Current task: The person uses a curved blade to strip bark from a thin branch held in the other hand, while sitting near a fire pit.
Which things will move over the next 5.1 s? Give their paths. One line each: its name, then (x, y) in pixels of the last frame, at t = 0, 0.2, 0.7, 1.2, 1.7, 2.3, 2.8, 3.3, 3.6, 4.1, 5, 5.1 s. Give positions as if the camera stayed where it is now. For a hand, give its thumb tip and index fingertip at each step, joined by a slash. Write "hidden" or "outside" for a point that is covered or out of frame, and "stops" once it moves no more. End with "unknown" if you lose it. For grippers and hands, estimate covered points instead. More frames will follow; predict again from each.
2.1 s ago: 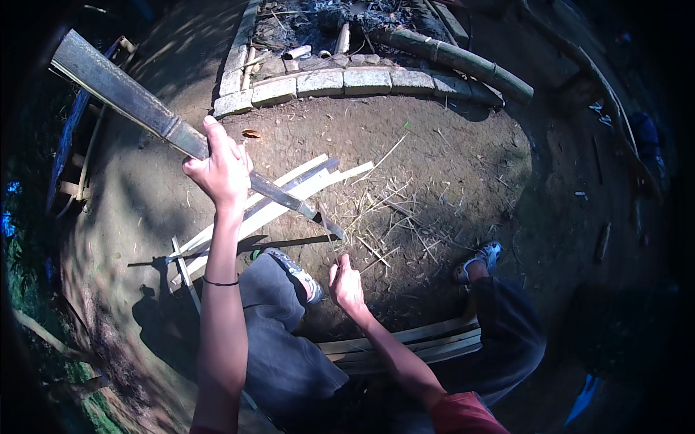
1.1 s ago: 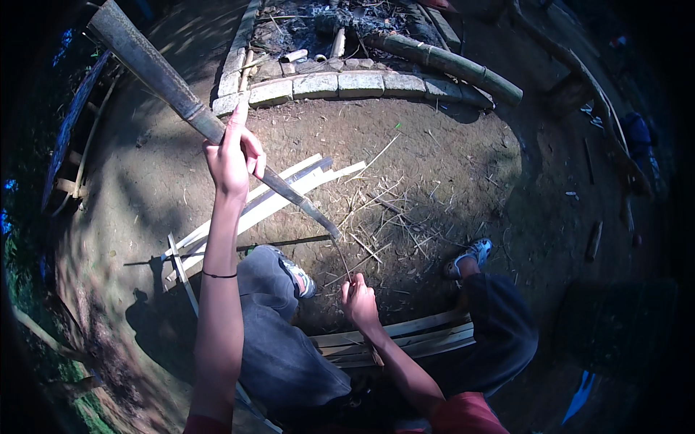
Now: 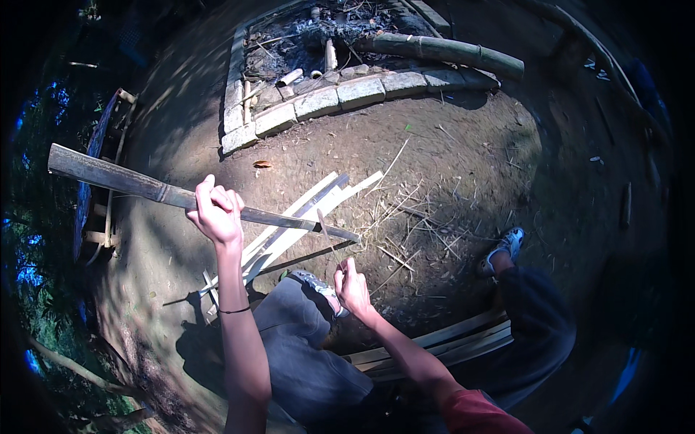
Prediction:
long dark split bamboo strip: (185, 199) (173, 205) (173, 199) (186, 196) (189, 197) (185, 200) (179, 198) (172, 206) (171, 212) stops
curved blade with wooden handle: (335, 252) (350, 256) (359, 262) (361, 258) (358, 273) (356, 251) (353, 255) (358, 247) (358, 254) (363, 253) (367, 255) (356, 256)
left hand: (204, 175)/(215, 212) (189, 186)/(206, 203) (190, 183)/(209, 193) (205, 175)/(217, 209) (211, 177)/(222, 203) (201, 182)/(215, 211) (197, 179)/(209, 199) (188, 190)/(203, 200) (188, 194)/(199, 209) (189, 189)/(201, 204) (193, 193)/(203, 217) (192, 193)/(202, 216)
right hand: (337, 272)/(344, 267) (352, 271)/(358, 269) (362, 276)/(369, 273) (356, 271)/(361, 268) (357, 281)/(365, 277) (356, 269)/(358, 269) (352, 265)/(358, 264) (357, 265)/(365, 262) (364, 268)/(369, 265) (359, 262)/(368, 257) (364, 269)/(368, 261) (354, 273)/(360, 265)

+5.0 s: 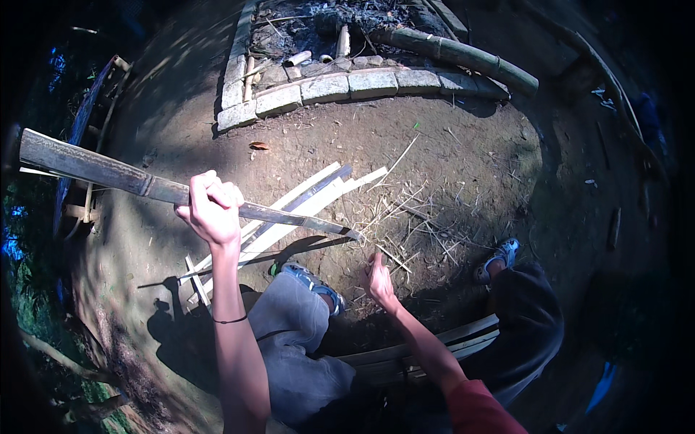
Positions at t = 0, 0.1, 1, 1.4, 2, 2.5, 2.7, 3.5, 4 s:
long dark split bamboo strip: (175, 192) (174, 194) (199, 181) (198, 179) (187, 184) (193, 182) (189, 182) (167, 191) (159, 194)
curved blade with wooden handle: (370, 254) (360, 255) (378, 257) (375, 259) (379, 279) (368, 252) (376, 250) (367, 254) (367, 255)
left hand: (198, 171)/(208, 202) (196, 171)/(207, 200) (226, 158)/(238, 189) (226, 157)/(236, 189) (213, 163)/(224, 193) (220, 162)/(232, 186) (217, 161)/(230, 187) (192, 171)/(204, 187) (186, 171)/(190, 204)
right hand: (366, 269)/(371, 261) (357, 272)/(364, 264) (378, 276)/(384, 269) (378, 278)/(384, 269) (374, 293)/(382, 287) (364, 270)/(373, 263) (364, 275)/(374, 266) (367, 275)/(374, 268) (372, 276)/(377, 269)

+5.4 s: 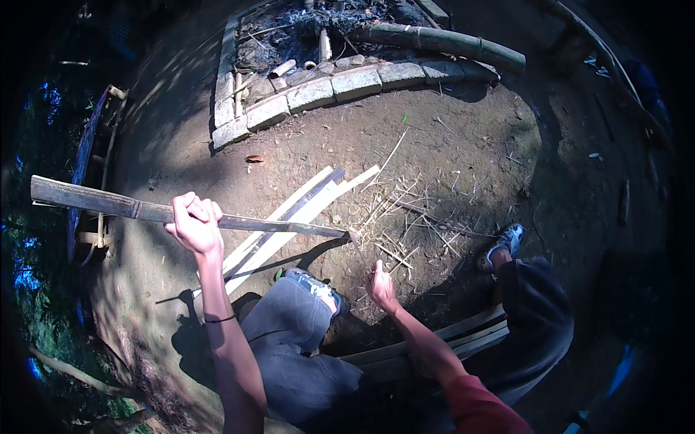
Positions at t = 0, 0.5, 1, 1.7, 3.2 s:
long dark split bamboo strip: (161, 214) (164, 207) (174, 211) (188, 196) (171, 215)
curved blade with wooden handle: (364, 256) (365, 257) (369, 256) (374, 245) (474, 234)
left hand: (182, 192)/(191, 215) (184, 186)/(196, 207) (196, 191)/(208, 207) (218, 185)/(228, 210) (196, 215)/(202, 224)
right hand: (369, 271)/(374, 264) (366, 274)/(372, 265) (371, 269)/(376, 261) (376, 266)/(379, 257) (466, 262)/(471, 257)

